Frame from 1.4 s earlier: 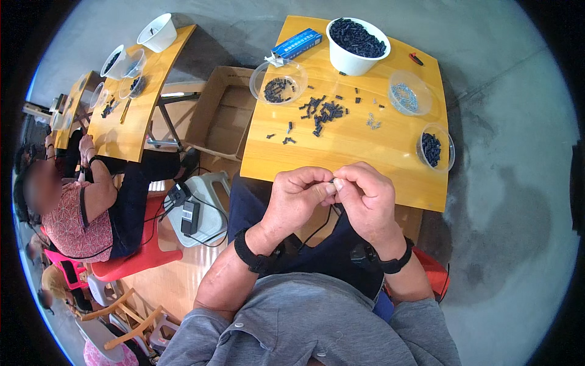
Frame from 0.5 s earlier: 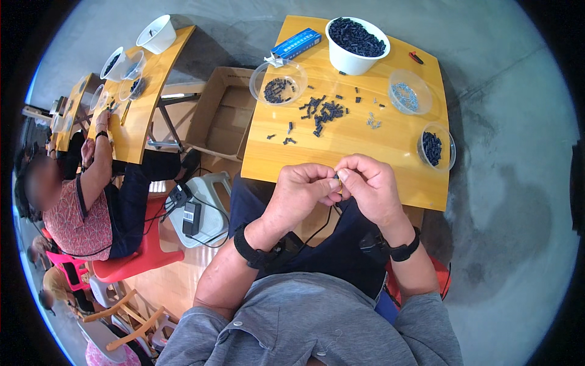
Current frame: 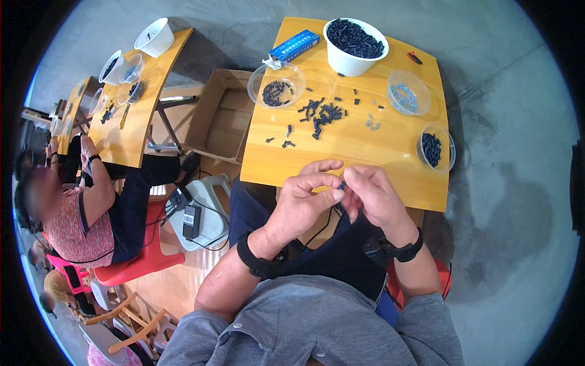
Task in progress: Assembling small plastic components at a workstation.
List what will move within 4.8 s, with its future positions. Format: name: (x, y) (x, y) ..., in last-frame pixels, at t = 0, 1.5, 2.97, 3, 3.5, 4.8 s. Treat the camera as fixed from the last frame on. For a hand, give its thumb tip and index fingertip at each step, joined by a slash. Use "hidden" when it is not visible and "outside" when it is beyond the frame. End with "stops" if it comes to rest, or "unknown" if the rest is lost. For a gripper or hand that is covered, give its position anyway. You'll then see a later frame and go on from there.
small black plastic component: hidden hidden (342, 134) (342, 135) (329, 161) hidden
left hand: (338, 195)/(345, 185) (329, 191)/(333, 177) (314, 168)/(316, 162) (315, 166)/(316, 159) (328, 164)/(329, 162) (312, 170)/(313, 168)
right hand: (351, 168)/(344, 187) (427, 145)/(433, 155) (348, 135)/(343, 132) (349, 136)/(343, 133) (335, 161)/(330, 166) (367, 129)/(366, 124)

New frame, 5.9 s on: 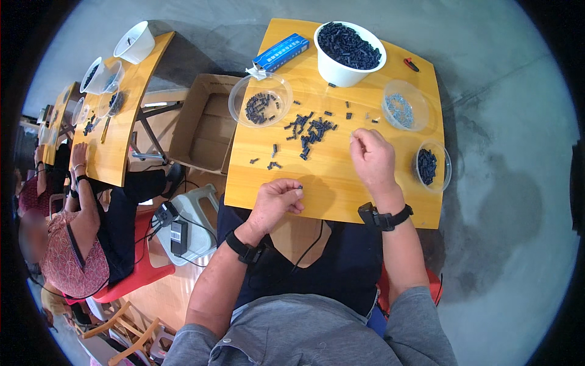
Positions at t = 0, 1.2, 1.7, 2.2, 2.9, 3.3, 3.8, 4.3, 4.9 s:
right hand: (355, 140)/(358, 137) (349, 134)/(353, 132) (351, 151)/(353, 151) (340, 139)/(346, 141) (351, 147)/(354, 148) (350, 138)/(351, 138) (339, 123)/(341, 124) (338, 122)/(339, 121) (340, 146)/(339, 147)

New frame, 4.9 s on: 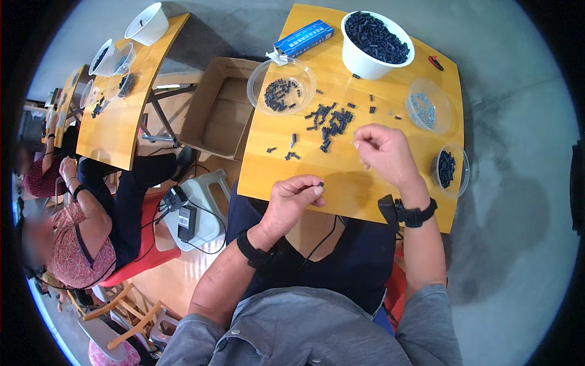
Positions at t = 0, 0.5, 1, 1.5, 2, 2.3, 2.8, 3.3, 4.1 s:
small black plastic component: (321, 184) (336, 207) (337, 225) (339, 221) (339, 218) (337, 214) (333, 207) (324, 203) (337, 215)
tiny metal spring: (355, 142) (342, 208) (342, 216) (343, 224) (342, 223) hidden hidden hidden hidden
left hand: (319, 189)/(322, 185) (334, 213)/(339, 207) (337, 231)/(341, 227) (338, 225)/(343, 220) (337, 223)/(342, 217) (334, 217)/(341, 215) (330, 211)/(334, 209) (324, 207)/(326, 206) (332, 221)/(338, 213)
right hand: (361, 142)/(360, 143) (352, 210)/(350, 209) (350, 234)/(345, 231) (349, 227)/(349, 225) (350, 226)/(350, 226) (344, 223)/(344, 223) (367, 134)/(364, 129) (360, 127)/(363, 128) (373, 188)/(367, 186)

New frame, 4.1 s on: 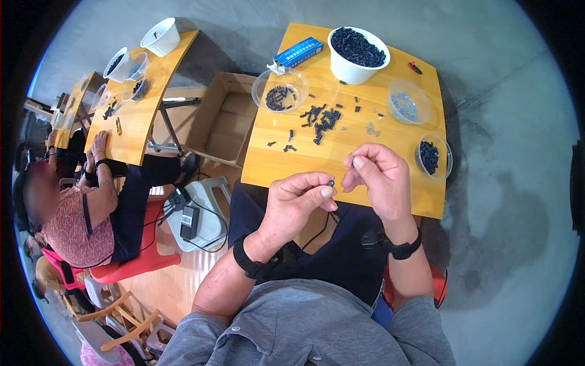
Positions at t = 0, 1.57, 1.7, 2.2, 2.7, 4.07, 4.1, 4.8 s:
small black plastic component: (330, 183) (341, 191) (340, 189) (339, 185) hidden hidden hidden hidden
left hand: (326, 188)/(331, 182) (338, 196)/(344, 188) (338, 195)/(343, 188) (337, 191)/(342, 186) (344, 191)/(350, 187) (340, 200)/(351, 196) (339, 200)/(350, 196) (314, 174)/(313, 166)
right hand: (359, 158)/(354, 156) (357, 185)/(351, 183) (357, 184)/(351, 180) (349, 188)/(345, 179) (351, 186)/(351, 181) (344, 177)/(340, 212) (342, 177)/(340, 212) (431, 149)/(437, 160)

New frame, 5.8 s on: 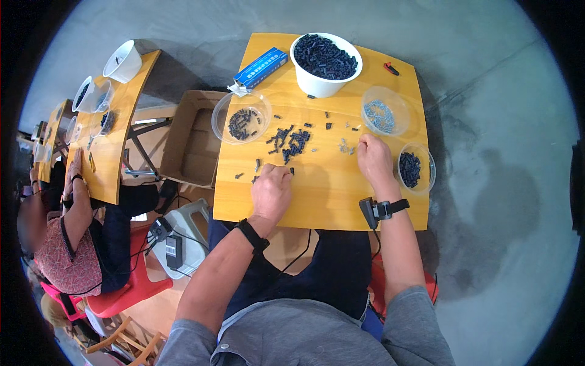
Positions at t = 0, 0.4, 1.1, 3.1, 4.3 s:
left hand: (288, 175)/(287, 173) (290, 182)/(288, 179) (294, 190)/(293, 184) stops
right hand: (362, 144)/(364, 143) (361, 153)/(363, 153) (358, 150)/(357, 145) (337, 153)/(337, 152) (299, 183)/(295, 183)

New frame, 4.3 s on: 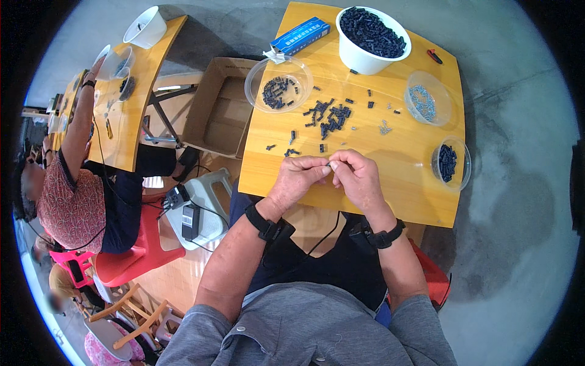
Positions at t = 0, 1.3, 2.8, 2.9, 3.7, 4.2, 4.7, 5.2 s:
small black plastic component: (328, 165) hidden (327, 165) (326, 168) (339, 225) (340, 235) stops
left hand: (327, 168)/(330, 165) (324, 171)/(328, 171) (325, 169)/(328, 168) (326, 172)/(328, 170) (336, 231)/(342, 227) (337, 241)/(340, 238) (337, 239)/(341, 237) (336, 233)/(342, 233)
right hand: (335, 163)/(331, 162) (330, 174)/(328, 171) (352, 134)/(353, 134) (354, 142)/(354, 143) (357, 214)/(350, 223) (358, 223)/(348, 231) (352, 224)/(346, 228) (343, 225)/(341, 232)

